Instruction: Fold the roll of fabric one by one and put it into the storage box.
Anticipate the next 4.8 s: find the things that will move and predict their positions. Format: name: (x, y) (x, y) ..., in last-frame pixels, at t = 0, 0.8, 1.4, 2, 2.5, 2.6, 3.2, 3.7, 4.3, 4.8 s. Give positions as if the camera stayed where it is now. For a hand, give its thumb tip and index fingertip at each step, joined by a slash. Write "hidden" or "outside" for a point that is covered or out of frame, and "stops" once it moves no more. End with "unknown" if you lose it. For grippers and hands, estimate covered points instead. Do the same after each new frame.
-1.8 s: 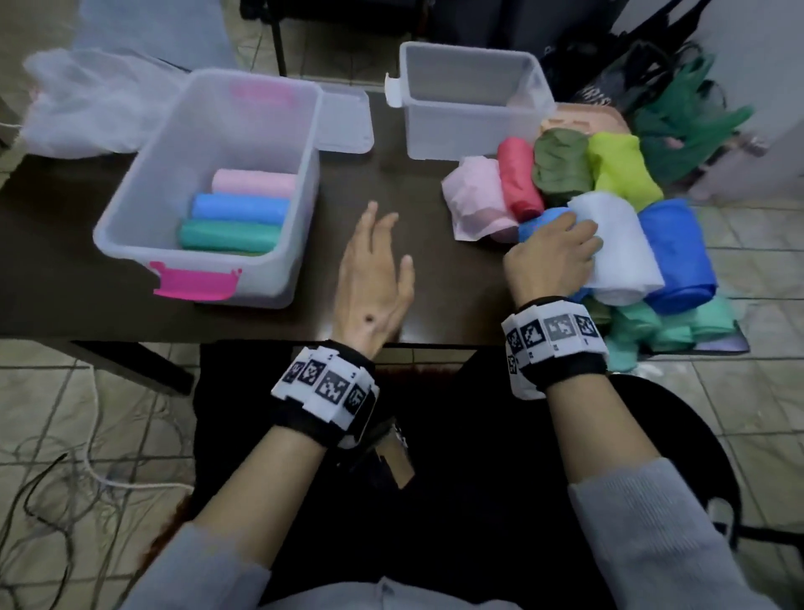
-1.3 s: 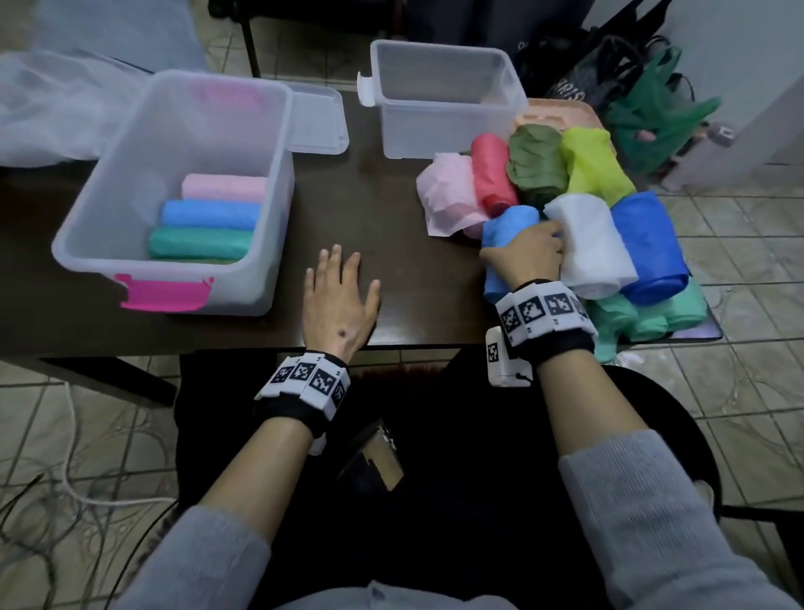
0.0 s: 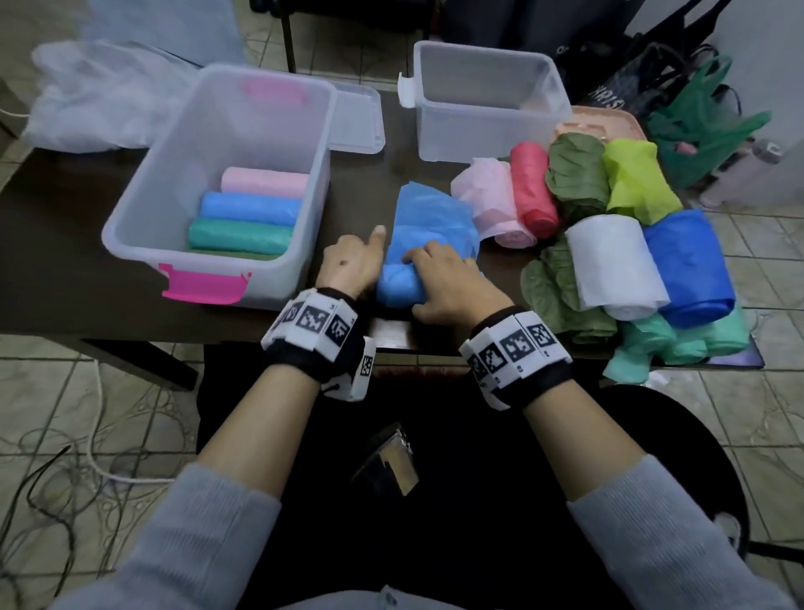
light blue fabric roll: (425, 249) (423, 274) (414, 283) (415, 290) (413, 289) (414, 287) (419, 263) (431, 259) (431, 281) (428, 269)
left hand: (377, 225)/(365, 258) (408, 131)/(400, 96) (441, 269)/(443, 233) (440, 268)/(442, 232) (434, 258)/(435, 225) (433, 258)/(435, 211) (401, 270)/(415, 264) (404, 313)/(419, 281) (418, 321)/(418, 279) (422, 275)/(420, 251)
right hand: (415, 303)/(405, 256) (426, 335)/(402, 299) (421, 336)/(396, 297) (419, 335)/(394, 309) (420, 335)/(407, 289) (419, 340)/(420, 288) (415, 285)/(419, 264) (442, 305)/(433, 289) (432, 311)/(428, 288) (432, 301)/(427, 259)

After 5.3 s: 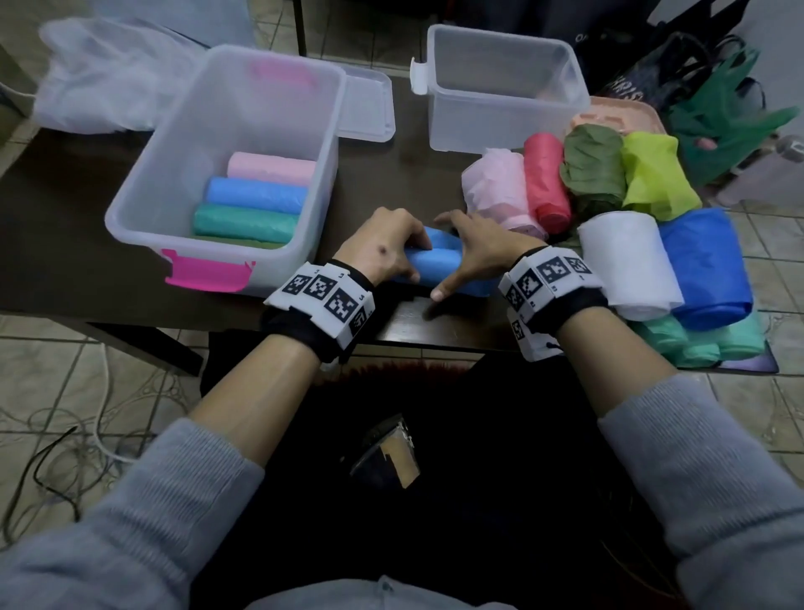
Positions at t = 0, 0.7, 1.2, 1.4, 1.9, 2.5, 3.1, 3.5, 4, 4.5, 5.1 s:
light blue fabric roll: (436, 262) (427, 270) (420, 206) (379, 123) (224, 38) (250, 85) (260, 91) (269, 97) (282, 139) stops
clear storage box with pink latches: (234, 170) (234, 170) (234, 170) (237, 175) (213, 166) (231, 155) (246, 149) (246, 153) (257, 159) (255, 172) (242, 169)
left hand: (417, 280)/(429, 245) (420, 269)/(430, 243) (188, 101)/(159, 67) (155, 171)/(149, 191) (125, 184)/(152, 209) (139, 194)/(163, 210) (145, 200)/(162, 215) (141, 195)/(158, 209) (138, 171)/(152, 179) (149, 166)/(138, 166) (429, 272)/(413, 241)
right hand: (428, 299)/(438, 226) (414, 285)/(444, 259) (416, 187)/(413, 224) (379, 93)/(368, 141) (230, 73)/(256, 2) (255, 107)/(274, 51) (314, 79)/(304, 66) (321, 108)/(314, 87) (332, 143)/(327, 149) (314, 156)/(309, 167) (553, 170)/(573, 155)

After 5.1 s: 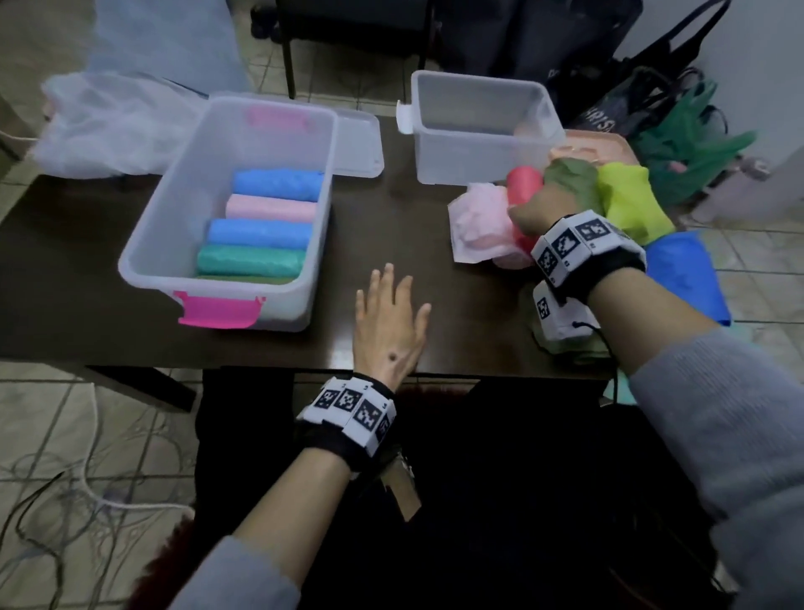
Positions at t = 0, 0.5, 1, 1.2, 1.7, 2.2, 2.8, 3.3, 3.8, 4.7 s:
pale pink fabric roll: (485, 224) (473, 214) (465, 225) (459, 226) (471, 224) (471, 224) (417, 253) (431, 257) (409, 270) (415, 296)
left hand: (422, 302)/(405, 272) (415, 313)/(397, 281) (414, 314)/(397, 283) (414, 314)/(397, 282) (414, 313)/(397, 281) (413, 311)/(397, 279) (413, 312)/(388, 278) (378, 301)/(359, 261) (389, 263)/(372, 275) (428, 254)/(422, 245)
right hand: (535, 202)/(552, 187) (475, 226)/(508, 209) (485, 235)/(481, 238) (475, 244)/(478, 223) (485, 226)/(508, 210) (481, 234)/(503, 212) (429, 285)/(424, 239) (468, 180)/(486, 154) (423, 334)/(410, 292) (428, 366)/(406, 333)

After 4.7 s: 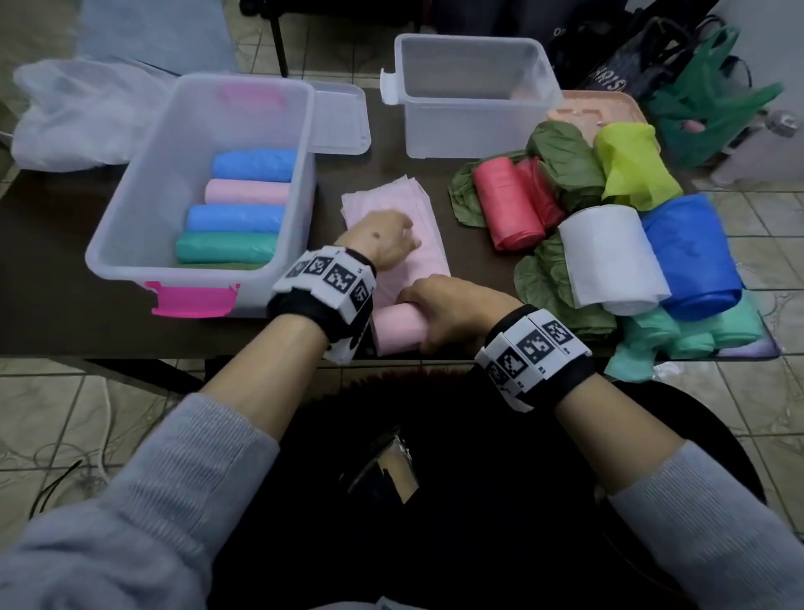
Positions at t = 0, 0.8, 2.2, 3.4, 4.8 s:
left hand: (416, 231)/(411, 222) (417, 273)/(419, 231) (396, 306)/(401, 283) (394, 309)/(401, 277) (386, 289)/(409, 257)
right hand: (418, 348)/(396, 315) (407, 350)/(401, 308) (427, 299)/(413, 275) (412, 318)/(408, 290) (400, 323)/(427, 259)

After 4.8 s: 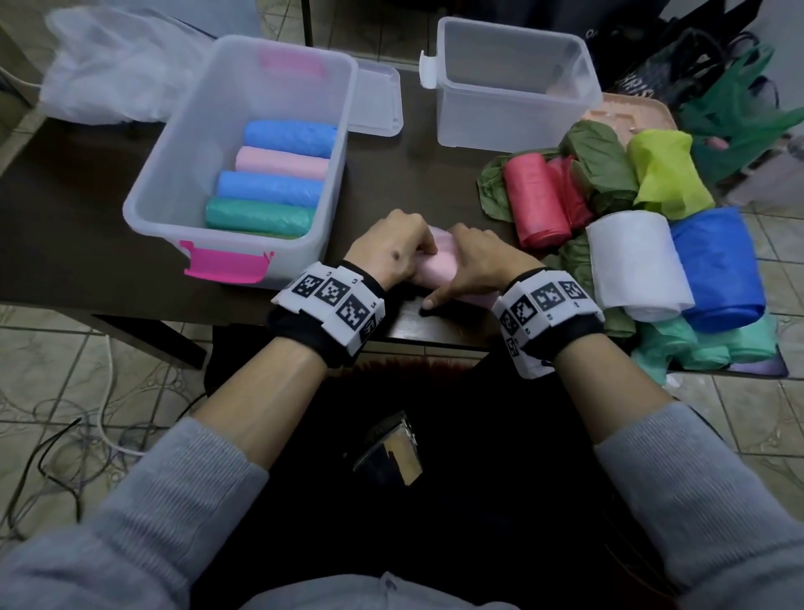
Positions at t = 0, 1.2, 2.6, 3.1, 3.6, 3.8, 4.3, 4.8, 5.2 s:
pale pink fabric roll: (437, 264) (201, 140) (238, 225) stops
olive green fabric roll: (599, 165) (599, 165) hidden (593, 151) (591, 151) (594, 144) (639, 64) (488, 168) (444, 219)
left hand: (411, 274)/(435, 244) (134, 158)/(156, 191) (482, 257)/(460, 219) (491, 273)/(464, 232) (489, 272)/(463, 232) (489, 272)/(463, 232) (490, 272)/(464, 232) (459, 260)/(437, 222) (408, 245)/(396, 219)
right hand: (421, 308)/(451, 248) (213, 160)/(247, 129) (570, 122)/(582, 105) (594, 180)/(613, 162) (571, 183)/(585, 188) (571, 171)/(580, 163) (624, 56)/(644, 62) (493, 203)/(519, 162) (444, 258)/(465, 202)

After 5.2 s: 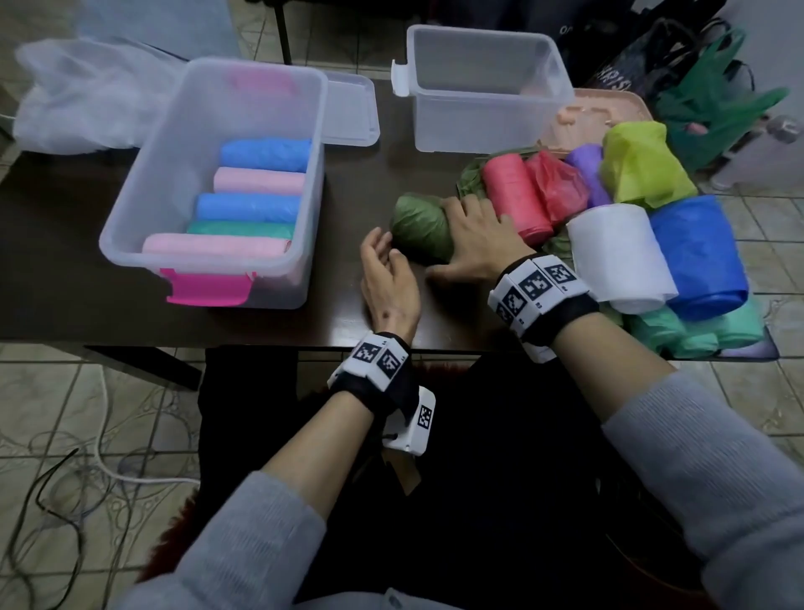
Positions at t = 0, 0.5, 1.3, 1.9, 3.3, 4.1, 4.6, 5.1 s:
olive green fabric roll: (425, 225) (419, 250) (427, 244) (415, 273) (411, 275) (410, 270) (421, 252) (419, 248)
left hand: (390, 254)/(377, 228) (388, 221)/(370, 238) (440, 154)/(430, 151) (411, 230)/(411, 214) (401, 240)/(406, 226) (403, 270)/(402, 260) (407, 298)/(406, 265) (403, 293)/(403, 249)
right hand: (427, 264)/(445, 206) (404, 305)/(417, 250) (417, 333)/(396, 273) (418, 336)/(393, 281) (414, 328)/(389, 278) (442, 308)/(436, 290) (426, 271)/(426, 266) (449, 284)/(436, 248)

